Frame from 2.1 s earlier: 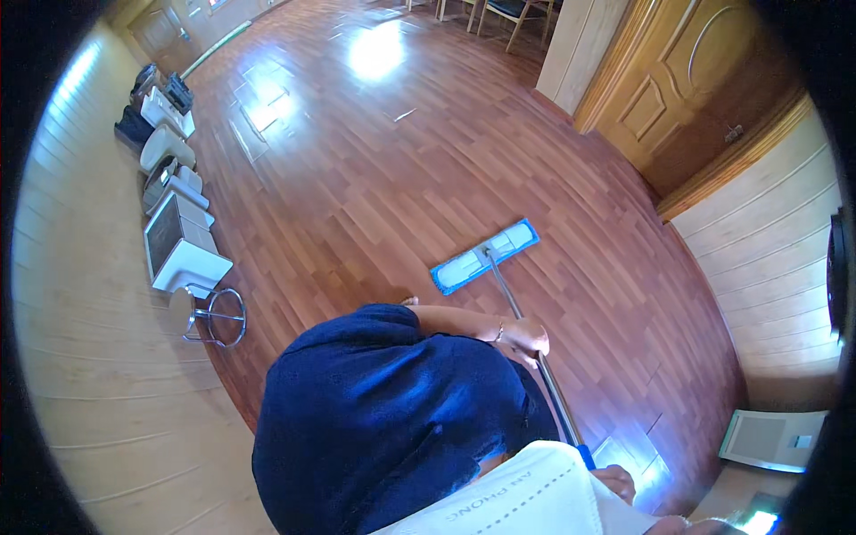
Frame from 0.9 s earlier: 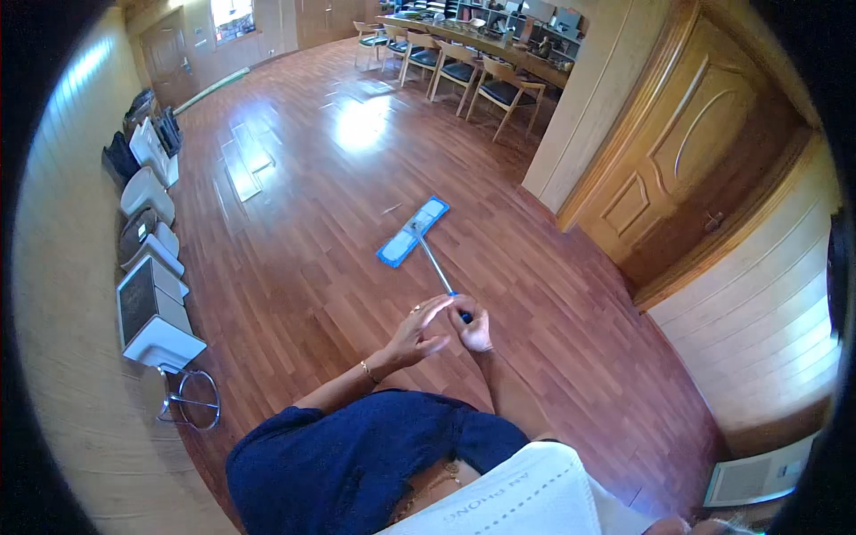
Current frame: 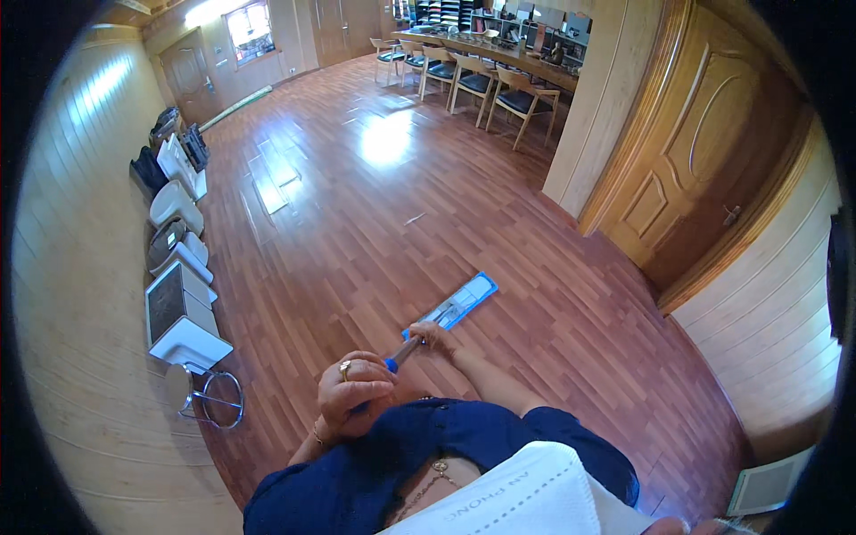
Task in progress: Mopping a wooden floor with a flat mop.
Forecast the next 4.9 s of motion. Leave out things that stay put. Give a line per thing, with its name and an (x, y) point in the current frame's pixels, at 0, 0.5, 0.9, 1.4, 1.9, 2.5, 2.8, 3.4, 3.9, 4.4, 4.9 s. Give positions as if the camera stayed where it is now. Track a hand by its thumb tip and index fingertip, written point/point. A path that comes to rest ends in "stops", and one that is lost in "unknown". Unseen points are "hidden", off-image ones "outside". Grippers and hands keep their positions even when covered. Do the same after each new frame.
blue flat mop with metal handle: (425, 334) (472, 321) (499, 363) (558, 434) (582, 451) (591, 429) (569, 431) (603, 476) (651, 448) (647, 385) (567, 367)
left hand: (394, 394)/(389, 386) (455, 393)/(453, 382) (451, 374)/(452, 363) (544, 423)/(547, 413) (545, 484)/(548, 479) (538, 423)/(548, 414) (528, 326)/(538, 341) (581, 452)/(587, 451) (631, 460)/(636, 456) (649, 418)/(665, 405) (616, 482)/(634, 436)
right hand: (408, 341)/(414, 339) (452, 327)/(459, 326) (480, 358)/(486, 352) (536, 417)/(542, 424) (567, 435)/(574, 438) (561, 407)/(564, 415) (530, 413)/(535, 421) (582, 465)/(578, 475) (618, 442)/(623, 447) (604, 384)/(613, 377) (501, 379)/(501, 373)

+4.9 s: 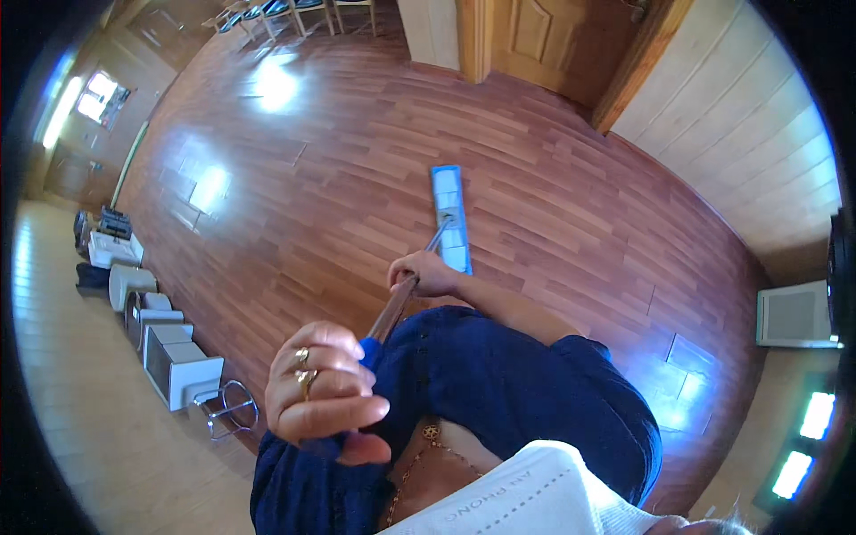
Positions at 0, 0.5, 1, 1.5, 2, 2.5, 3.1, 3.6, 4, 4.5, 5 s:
blue flat mop with metal handle: (417, 272) (380, 300) (512, 290) (588, 279) (531, 250) (380, 285) (320, 320) (321, 249) (336, 203) (381, 201) (449, 214)
left hand: (401, 451)/(383, 404) (383, 483)/(348, 442) (476, 408)/(477, 370) (574, 322)/(575, 315) (549, 333)/(543, 329) (450, 389)/(424, 382) (377, 414)/(344, 408) (343, 305)/(332, 304) (351, 268)/(338, 262) (310, 300)/(307, 277) (371, 267)/(369, 257)
right hand: (397, 289)/(397, 282) (377, 315)/(371, 311) (495, 285)/(494, 274) (572, 263)/(577, 261) (528, 244)/(528, 246) (387, 293)/(394, 283) (343, 333)/(346, 322) (338, 260)/(336, 258) (345, 228)/(347, 216) (397, 222)/(396, 214) (449, 229)/(453, 215)

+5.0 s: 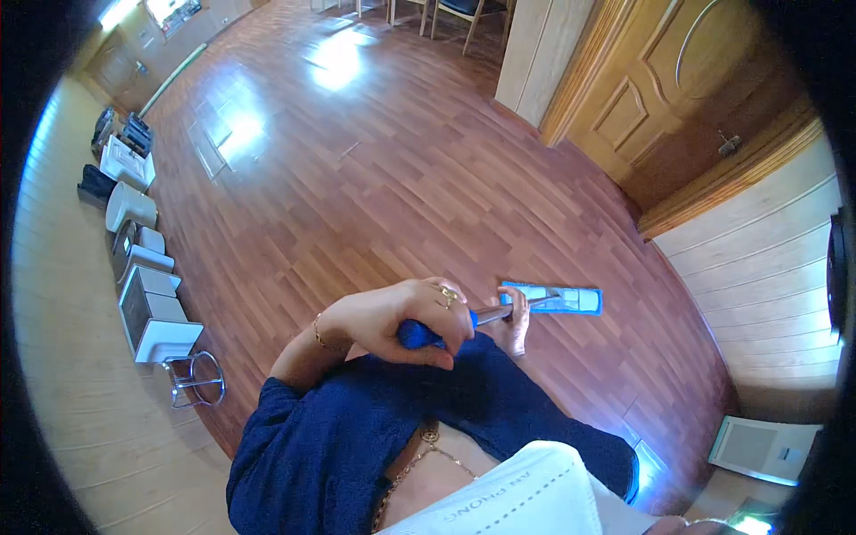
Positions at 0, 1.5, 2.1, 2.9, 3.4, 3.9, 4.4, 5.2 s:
blue flat mop with metal handle: (512, 308) (360, 242) (341, 345) (539, 242) (601, 273) (625, 329) (615, 367) (617, 316)
left hand: (445, 368)/(447, 358) (393, 300)/(382, 304) (279, 504)/(274, 485) (523, 306)/(522, 296) (583, 325)/(587, 307) (589, 356)/(597, 343) (591, 345)/(603, 339) (616, 403)/(616, 371)
right hand: (491, 302)/(500, 291) (351, 273)/(359, 260) (336, 367)/(339, 358) (516, 242)/(515, 241) (565, 270)/(574, 275) (599, 323)/(602, 324) (587, 352)/(589, 364) (561, 327)/(569, 323)

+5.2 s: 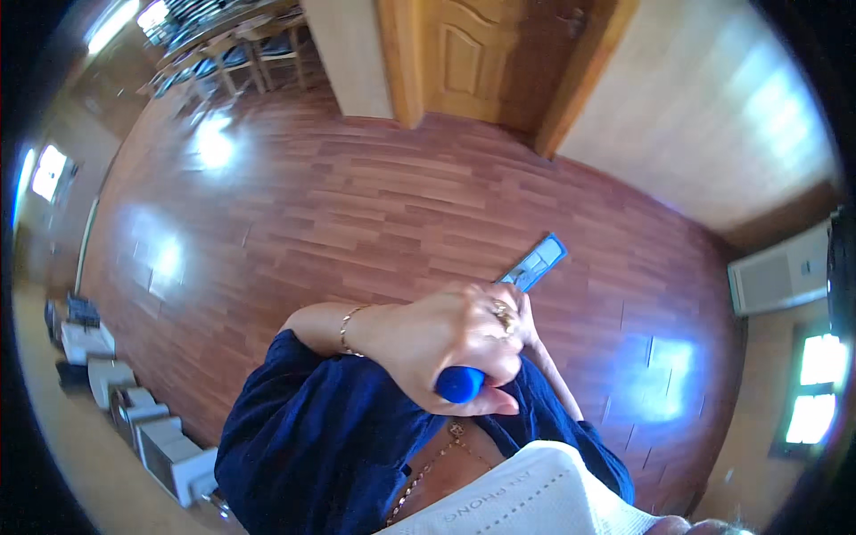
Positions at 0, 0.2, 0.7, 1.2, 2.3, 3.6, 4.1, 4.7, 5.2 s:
blue flat mop with metal handle: (514, 288) (470, 289) (430, 245) (432, 248) (524, 304) (342, 326) (350, 376) (487, 398) (550, 462)
left hand: (503, 410)/(479, 381) (535, 442)/(513, 403) (479, 484)/(521, 452) (471, 513)/(521, 477) (545, 344)/(563, 322) (367, 315)/(361, 316) (380, 357)/(372, 361) (504, 391)/(490, 381) (548, 464)/(551, 455)
right hand: (484, 313)/(492, 304) (478, 315)/(477, 294) (621, 344)/(613, 318) (690, 345)/(737, 347) (707, 411)/(691, 398) (432, 381)/(432, 378) (457, 425)/(460, 423) (533, 534)/(545, 523) outside

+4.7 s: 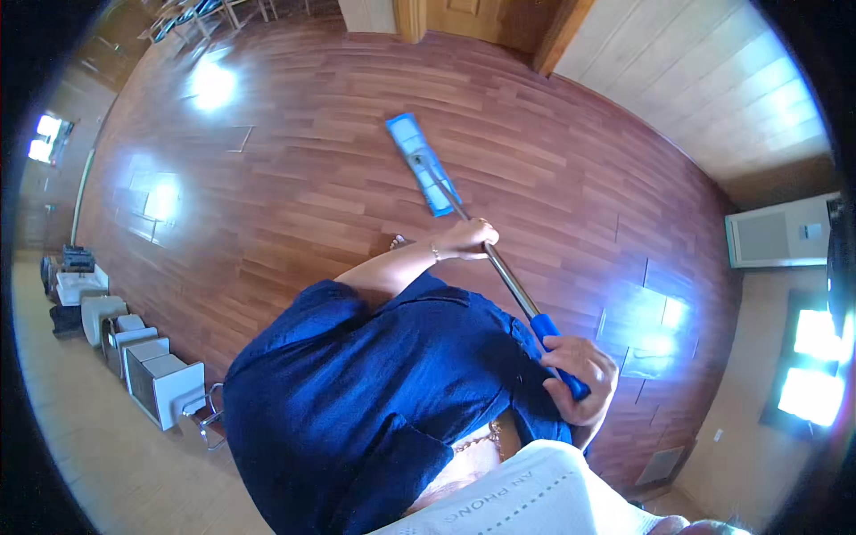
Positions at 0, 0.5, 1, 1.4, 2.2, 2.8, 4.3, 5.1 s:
blue flat mop with metal handle: (476, 234) (548, 315) (486, 321) (381, 294) (297, 333) (389, 360) (383, 377) (286, 374)
left hand: (495, 257)/(481, 246) (545, 343)/(548, 334) (514, 350)/(510, 336) (424, 301)/(410, 292) (341, 324)/(332, 321) (429, 346)/(412, 340) (429, 370)/(423, 355) (330, 349)/(318, 347)
right hand: (538, 380)/(552, 358) (553, 488)/(575, 468) outside/(580, 505) (466, 463)/(472, 426) (380, 415)/(363, 412) (471, 511)/(461, 503) outside/(438, 525) (360, 474)/(342, 468)

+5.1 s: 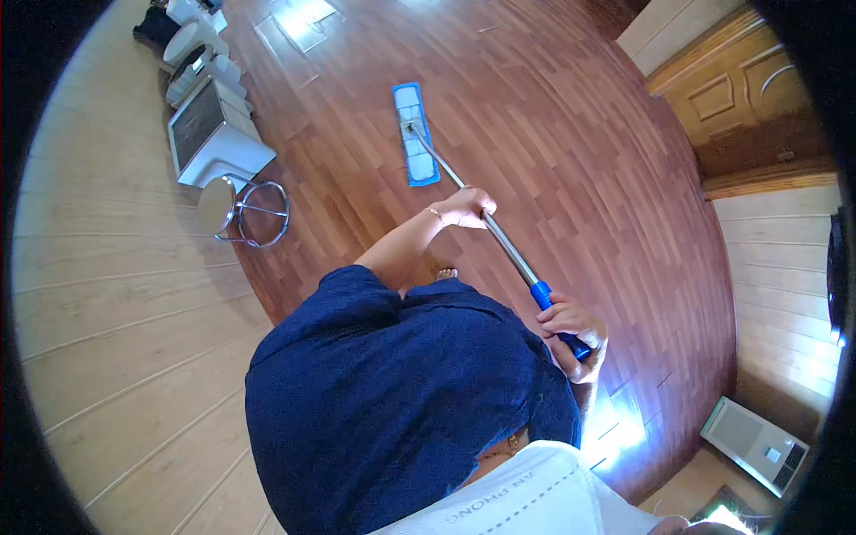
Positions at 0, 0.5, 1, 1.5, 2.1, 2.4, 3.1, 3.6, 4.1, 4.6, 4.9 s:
blue flat mop with metal handle: (476, 205) (420, 242) (460, 285) (540, 341) (556, 419) (525, 402) (392, 389) (370, 387) (433, 382) (460, 436) (416, 409)
left hand: (487, 224)/(479, 213) (436, 251)/(430, 246) (465, 285)/(461, 282) (531, 340)/(530, 332) (551, 425)/(555, 418) (534, 396)/(535, 390) (431, 362)/(424, 356) (409, 349)/(394, 349) (464, 350)/(453, 341) (418, 436)/(425, 382) outside
right hand: (551, 346)/(547, 328) (547, 353)/(533, 337) (572, 421)/(566, 412) (563, 509)/(570, 496) outside outside (545, 519)/(524, 494) (492, 485)/(483, 483) (489, 533)/(472, 534) (442, 470)/(429, 462) (405, 374)/(402, 360)

